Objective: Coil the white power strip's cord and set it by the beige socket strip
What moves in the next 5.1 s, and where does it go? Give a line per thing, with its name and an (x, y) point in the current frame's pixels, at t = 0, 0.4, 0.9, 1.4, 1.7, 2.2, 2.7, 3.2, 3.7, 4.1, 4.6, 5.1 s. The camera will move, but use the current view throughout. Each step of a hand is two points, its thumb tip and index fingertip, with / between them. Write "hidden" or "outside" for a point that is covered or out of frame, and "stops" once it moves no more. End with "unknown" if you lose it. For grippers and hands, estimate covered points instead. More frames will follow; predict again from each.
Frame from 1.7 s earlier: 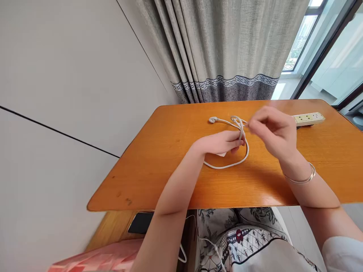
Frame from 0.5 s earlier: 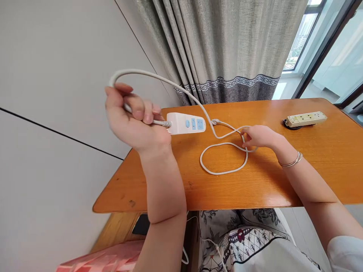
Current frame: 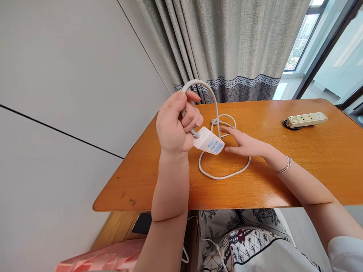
white power strip with cord: (209, 142) (210, 144) (202, 137) (213, 145) (219, 150) (220, 153) (228, 154) (232, 153) (229, 156) (232, 155) (227, 145) (219, 140)
left hand: (181, 79)/(195, 100) (195, 92)/(206, 109) (181, 79)/(197, 98) (226, 98)/(226, 110) (241, 113)/(240, 124) (246, 121)/(240, 138) (241, 111)/(236, 124) (221, 100)/(229, 115) (225, 103)/(231, 115) (221, 96)/(225, 117) (181, 85)/(191, 108) (132, 89)/(148, 104)
right hand: (224, 150)/(217, 129) (226, 143)/(222, 129) (237, 137)/(228, 129) (236, 141)/(219, 138) (239, 128)/(231, 120) (239, 127)/(241, 128) (257, 105)/(249, 115) (252, 102)/(247, 119) (254, 102)/(242, 120) (252, 106)/(240, 119) (231, 127)/(229, 133) (239, 121)/(241, 125)

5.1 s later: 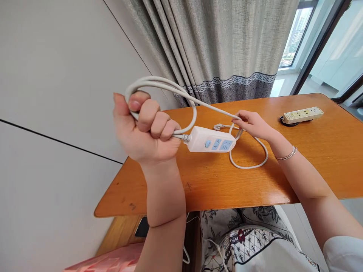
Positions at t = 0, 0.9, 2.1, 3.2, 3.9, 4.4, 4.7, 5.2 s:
white power strip with cord: (212, 141) (187, 176) (221, 221) (224, 219) (209, 223) (230, 270) (235, 267) (234, 263)
left hand: (118, 96)/(133, 110) (6, 150)/(19, 172) (149, 182)/(160, 211) (165, 197)/(191, 223) (182, 194)/(192, 212) (222, 186)/(219, 208) (235, 189)/(229, 217) (243, 205)/(239, 210)

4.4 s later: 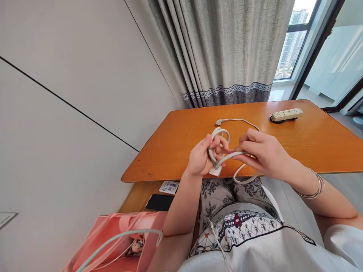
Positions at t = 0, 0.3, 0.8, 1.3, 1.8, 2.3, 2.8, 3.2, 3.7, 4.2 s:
white power strip with cord: (216, 170) (219, 173) (218, 172) (221, 170) (221, 170) (223, 171) (224, 171) (227, 169) (228, 171) (230, 172)
left hand: (214, 131)/(212, 150) (222, 137)/(218, 154) (224, 138)/(223, 149) (227, 134)/(233, 140) (230, 140)/(230, 146) (220, 135)/(222, 146) (226, 135)/(226, 151) (222, 136)/(220, 150) (213, 135)/(213, 146) (211, 136)/(212, 145)
right hand: (234, 156)/(235, 154) (229, 139)/(227, 136) (236, 146)/(225, 137) (239, 133)/(230, 134) (241, 132)/(228, 134) (247, 137)/(238, 143) (244, 132)/(250, 149) (241, 134)/(246, 150) (244, 139)/(234, 143) (242, 140)/(236, 141)

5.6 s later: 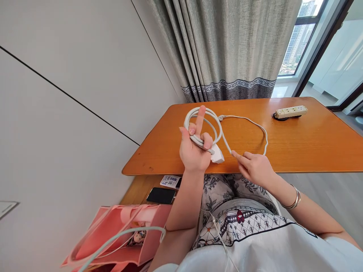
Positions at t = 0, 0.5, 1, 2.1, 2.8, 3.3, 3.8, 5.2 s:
white power strip with cord: (217, 155) (222, 157) (217, 173) (225, 175) (219, 165) (211, 157) (219, 173) (219, 160)
left hand: (177, 120)/(192, 137) (220, 135)/(231, 133) (226, 135)/(225, 152) (219, 126)/(221, 147) (171, 121)/(184, 135) (171, 121)/(186, 135) unknown
right hand: (240, 161)/(232, 152) (230, 164)/(221, 160) (241, 137)/(232, 128) (239, 128)/(235, 133) (243, 149)/(236, 144) (242, 156)/(235, 149) (228, 149)/(223, 141) (246, 155)/(236, 139)

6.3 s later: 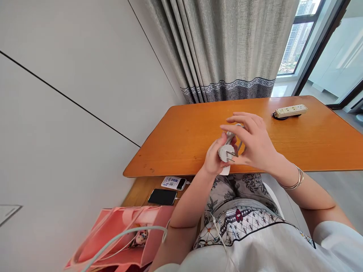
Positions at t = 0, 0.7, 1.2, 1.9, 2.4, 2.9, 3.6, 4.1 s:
white power strip with cord: (225, 169) (225, 167) (229, 156) (230, 147) (228, 136) (235, 128) (235, 126) (237, 122)
left hand: (221, 130)/(228, 146) (226, 120)/(231, 124) (227, 120)/(230, 120) (211, 117)/(212, 121) (213, 120)/(213, 123) (230, 125)/(231, 125) (223, 122)/(227, 123) (232, 131)/(229, 127)
right hand: (220, 156)/(220, 128) (240, 118)/(237, 128) (232, 114)/(233, 122) (224, 147)/(224, 141) (233, 142)/(228, 130) (239, 121)/(238, 118) (238, 122)/(240, 123) (239, 121)/(241, 120)

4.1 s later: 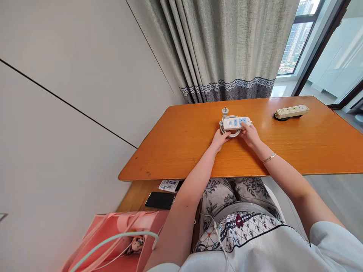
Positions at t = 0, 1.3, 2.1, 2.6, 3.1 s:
white power strip with cord: (237, 123) (239, 124) (284, 130) (313, 135) (314, 135)
left hand: (232, 132)/(228, 128) (218, 124)/(218, 121) (225, 128)/(227, 128) (228, 130)/(229, 129) (229, 131)/(230, 130)

